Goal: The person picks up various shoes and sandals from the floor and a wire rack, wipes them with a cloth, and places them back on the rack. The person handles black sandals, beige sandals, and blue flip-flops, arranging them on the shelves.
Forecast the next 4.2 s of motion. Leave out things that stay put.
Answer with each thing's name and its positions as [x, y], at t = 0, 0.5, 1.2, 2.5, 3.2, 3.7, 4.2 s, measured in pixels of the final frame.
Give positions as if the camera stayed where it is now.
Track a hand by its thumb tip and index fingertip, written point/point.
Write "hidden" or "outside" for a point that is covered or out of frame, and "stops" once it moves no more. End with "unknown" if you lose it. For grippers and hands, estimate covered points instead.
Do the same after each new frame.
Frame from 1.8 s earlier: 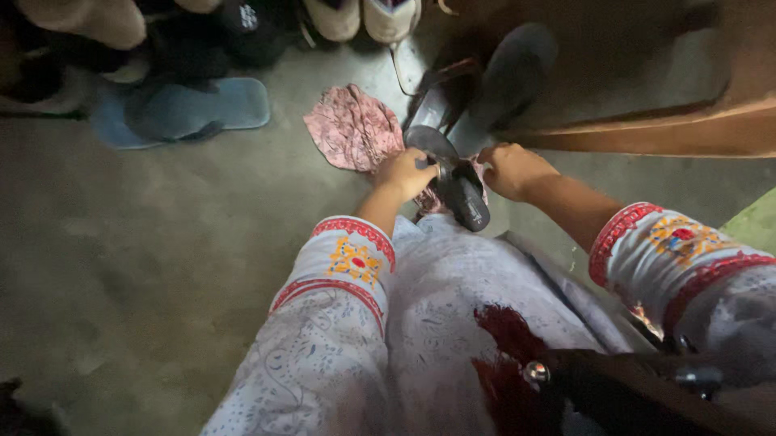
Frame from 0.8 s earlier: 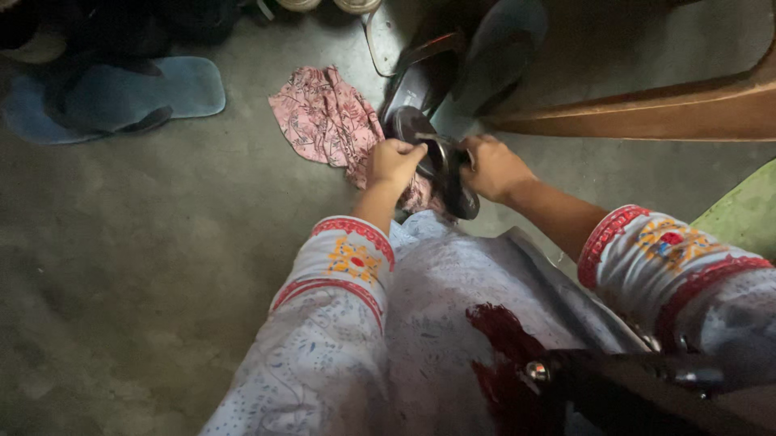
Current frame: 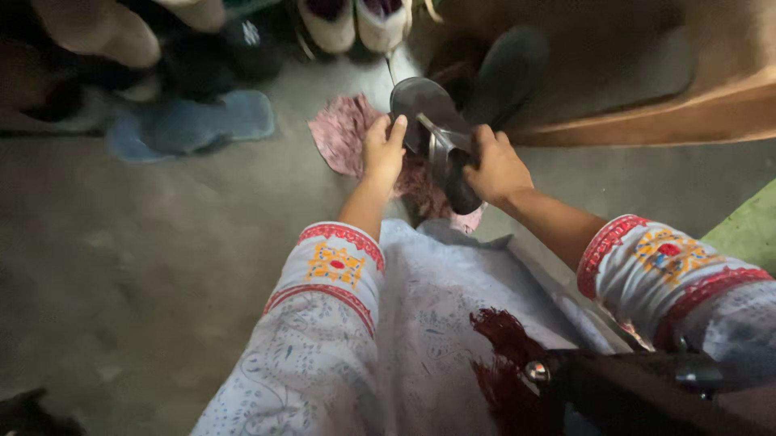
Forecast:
black thong sandal: [436, 143] [482, 127] [586, 99] hidden hidden hidden hidden
left hand: [403, 119]/[399, 118] [434, 79]/[430, 74] outside [635, 20]/outside outside outside outside
right hand: [470, 171]/[478, 139] [481, 138]/[483, 132] [482, 144]/[478, 120] outside [639, 20]/[569, 50] [597, 61]/[546, 87] [567, 84]/[532, 105]

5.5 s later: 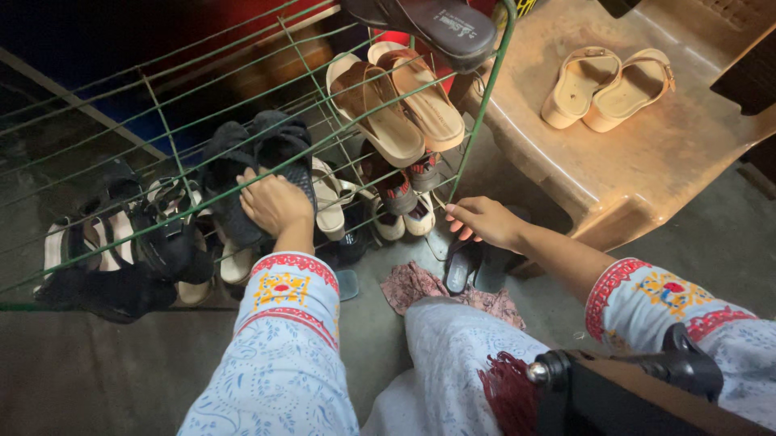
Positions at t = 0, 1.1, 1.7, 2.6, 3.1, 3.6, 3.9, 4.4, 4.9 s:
black thong sandal: [461, 264] [461, 264] [461, 264] [403, 225] [400, 228] [427, 207] [441, 200] [441, 178] [417, 112]
left hand: [280, 175]/[263, 170] [378, 233]/[365, 192] [409, 273]/[401, 263] [401, 273]/[397, 259] [415, 272]/[392, 257] [424, 272]/[403, 261] [423, 270]/[405, 257] [419, 269]/[409, 241] [420, 213]/[389, 189]
right hand: [451, 207]/[451, 221] [457, 231]/[456, 240] [468, 271]/[470, 268] [461, 277]/[460, 272] [461, 277]/[458, 273] [440, 269]/[442, 245] [434, 234]/[433, 243] [443, 219]/[435, 223] [429, 166]/[430, 164]

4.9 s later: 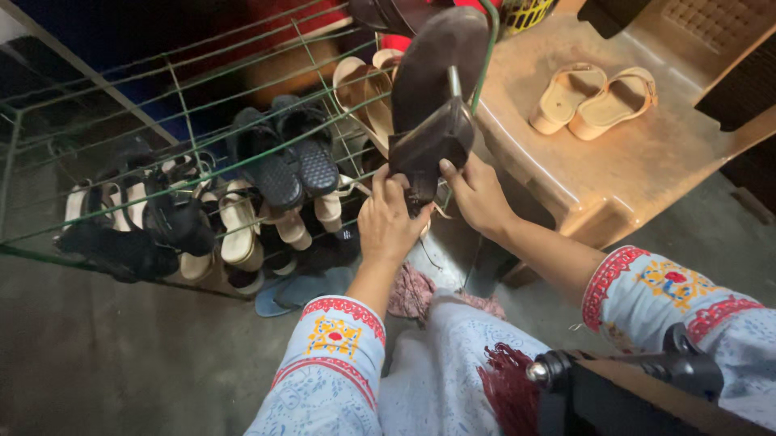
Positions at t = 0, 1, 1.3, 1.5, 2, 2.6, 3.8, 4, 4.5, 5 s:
black thong sandal: [436, 107] [365, 49] [363, 45] [335, 42] [331, 41] [358, 30] [386, 30] stops
beige buckle sandal: [567, 97] [567, 97] [567, 97] [567, 97] [567, 97] [567, 97] [567, 97] [583, 79] [563, 84] [588, 38]
left hand: [431, 207]/[403, 181] [426, 73]/[366, 67] [429, 60]/[374, 67] [443, 32]/[392, 16] [435, 21]/[386, 7] [471, 42]/outside [574, 102]/[567, 93] [559, 125]/[553, 103] [551, 132]/[534, 104] [560, 108]/[539, 89]
right hand: [444, 161]/[444, 160] [456, 157]/[455, 144] [453, 160]/[453, 152] [454, 164]/[451, 156] [469, 165]/[466, 166] [461, 165]/[459, 162] [559, 147]/[570, 121] [583, 153]/[588, 137] [600, 171]/[598, 166] [559, 153]/[582, 107]

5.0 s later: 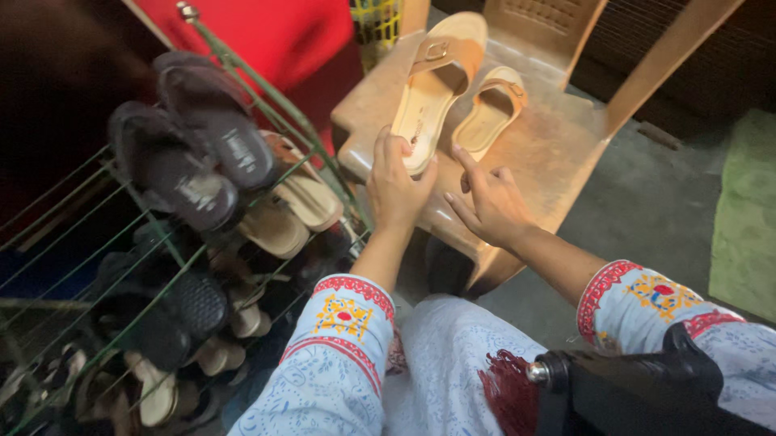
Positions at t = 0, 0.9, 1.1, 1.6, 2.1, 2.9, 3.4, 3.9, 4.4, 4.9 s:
beige buckle sandal: [436, 87] [174, 159] [82, 200] [41, 254] [43, 252] [93, 254] stops
beige buckle sandal: [490, 113] [490, 113] [490, 113] [490, 113] [490, 113] [490, 113] [490, 113] [512, 85] [500, 90] [497, 73]
left hand: [435, 158]/[406, 148] [232, 227]/[172, 236] [156, 247]/[102, 273] [120, 280]/[77, 311] [124, 279]/[75, 307] [390, 203]/[376, 199] [471, 134]/[455, 137] [495, 132]/[468, 105] [494, 139]/[460, 106] [484, 133]/[454, 99]
right hand: [452, 199]/[458, 149] [284, 278]/[262, 226] [267, 303]/[227, 267] [255, 319]/[207, 291] [260, 315]/[213, 286] [355, 262]/[343, 234] [454, 210]/[464, 206] [458, 196]/[476, 198] [465, 197]/[473, 196] [465, 197]/[467, 191]

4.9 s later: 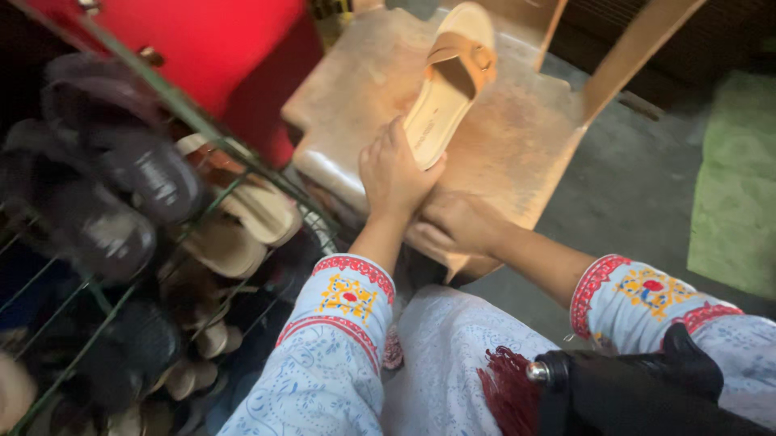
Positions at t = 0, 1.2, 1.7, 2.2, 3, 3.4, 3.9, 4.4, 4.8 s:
beige buckle sandal: [12, 390] [12, 390] [12, 390] [12, 390] outside outside outside stops
beige buckle sandal: [449, 85] outside outside outside outside outside outside stops
left hand: [440, 155]/[402, 118] [83, 346]/outside [53, 352]/outside [64, 348]/outside outside [64, 374]/outside [209, 381]/[99, 380] outside outside
right hand: [424, 231]/[428, 221] [269, 372]/[280, 355] [280, 376]/[288, 353] [276, 380]/[289, 359] [272, 386]/[289, 361] [274, 385]/[289, 360] [287, 385]/[302, 360] [344, 385]/[355, 362] [352, 384]/[358, 364]

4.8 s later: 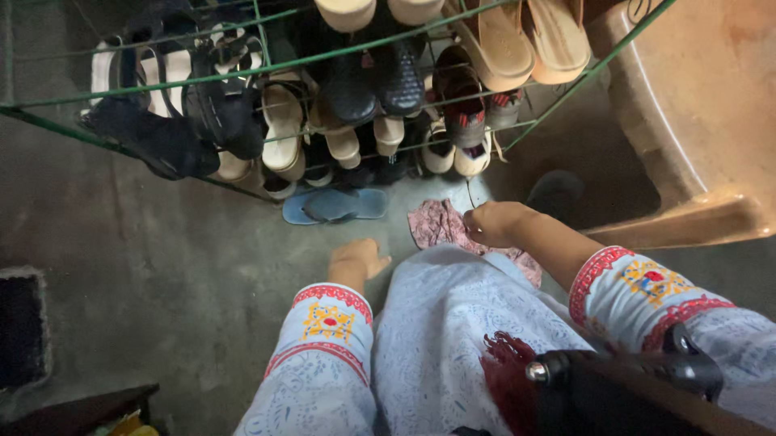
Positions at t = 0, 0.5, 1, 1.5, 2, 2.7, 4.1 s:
blue flip-flop: [552, 196] [552, 196] [552, 196] [559, 157] [564, 159] [578, 118] hidden
left hand: [389, 259]/[374, 255] [435, 231]/[429, 222] [505, 205]/[496, 198] [535, 209]/[523, 199] [538, 204]/[522, 197] [495, 184]/[498, 177] [399, 27]/[394, 10]
right hand: [470, 238]/[478, 231] [493, 246]/[499, 240] [552, 249]/[557, 244] [563, 252]/[566, 248] [560, 250]/[561, 247] [546, 235]/[544, 233] [417, 184]/[413, 164]

